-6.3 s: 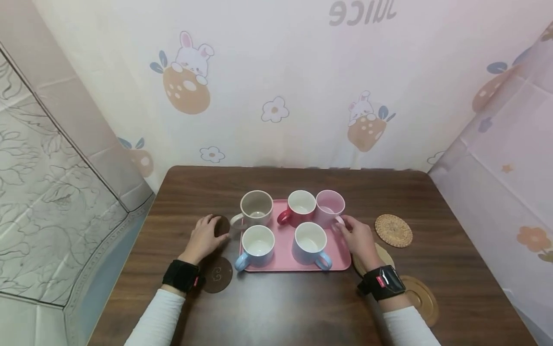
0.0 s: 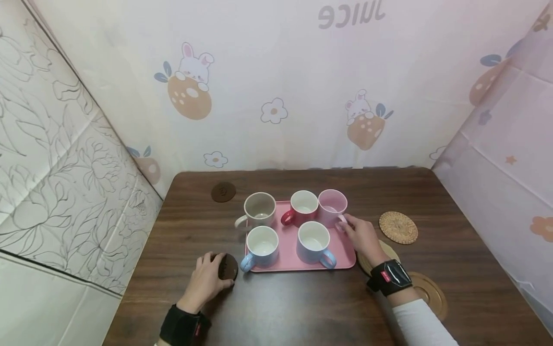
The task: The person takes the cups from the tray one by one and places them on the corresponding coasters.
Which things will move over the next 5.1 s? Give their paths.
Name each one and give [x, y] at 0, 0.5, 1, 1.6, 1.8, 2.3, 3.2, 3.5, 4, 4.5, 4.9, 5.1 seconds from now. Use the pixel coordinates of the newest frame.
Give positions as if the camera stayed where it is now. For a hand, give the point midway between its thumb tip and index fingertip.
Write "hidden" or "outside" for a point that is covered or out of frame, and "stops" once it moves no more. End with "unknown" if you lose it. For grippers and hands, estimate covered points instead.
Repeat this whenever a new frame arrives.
dark brown round coaster: [223, 268] [220, 245] [221, 217] [238, 188] [246, 185] [255, 186] stops
left hand: [236, 269] [231, 246] [232, 216] [249, 189] [257, 186] [266, 188] [265, 189] [260, 186] [248, 183] [235, 194] [242, 208] [247, 215]

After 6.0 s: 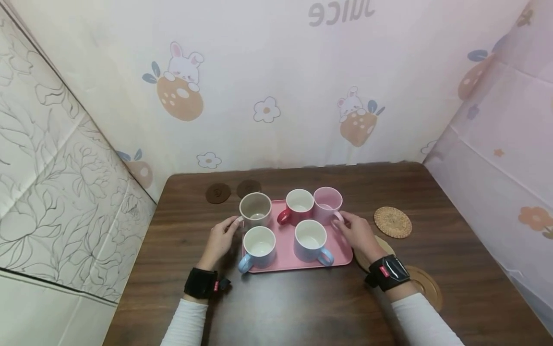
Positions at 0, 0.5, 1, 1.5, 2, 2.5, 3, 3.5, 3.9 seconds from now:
woven straw coaster: [392, 222] [392, 222] [392, 222] [390, 220] [390, 221] [388, 219] [367, 191] [331, 173] [300, 172]
right hand: [345, 218] [364, 216] [390, 209] [395, 217] [396, 218] [395, 216] [375, 192] [340, 174] [311, 173]

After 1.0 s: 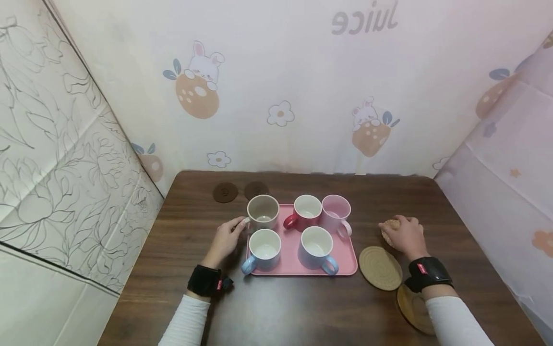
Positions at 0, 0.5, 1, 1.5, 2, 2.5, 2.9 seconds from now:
woven straw coaster: [397, 232] [397, 232] [397, 233] [395, 231] [376, 202] [341, 181] [310, 177]
right hand: [397, 221] [402, 230] [403, 231] [402, 229] [383, 203] [349, 183] [319, 179]

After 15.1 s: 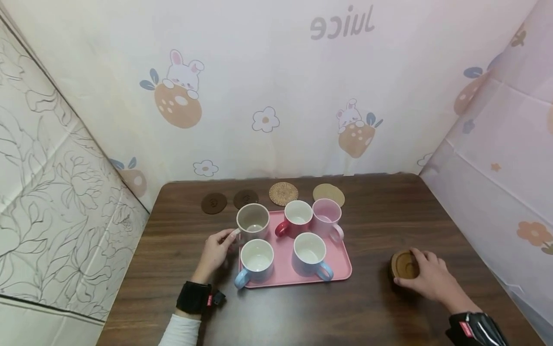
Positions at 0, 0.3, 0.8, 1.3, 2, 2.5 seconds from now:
round wooden coaster: [410, 270] [403, 242] [384, 206] [369, 198] [364, 197] [363, 196]
right hand: [414, 264] [409, 238] [390, 205] [375, 196] [369, 194] [368, 193]

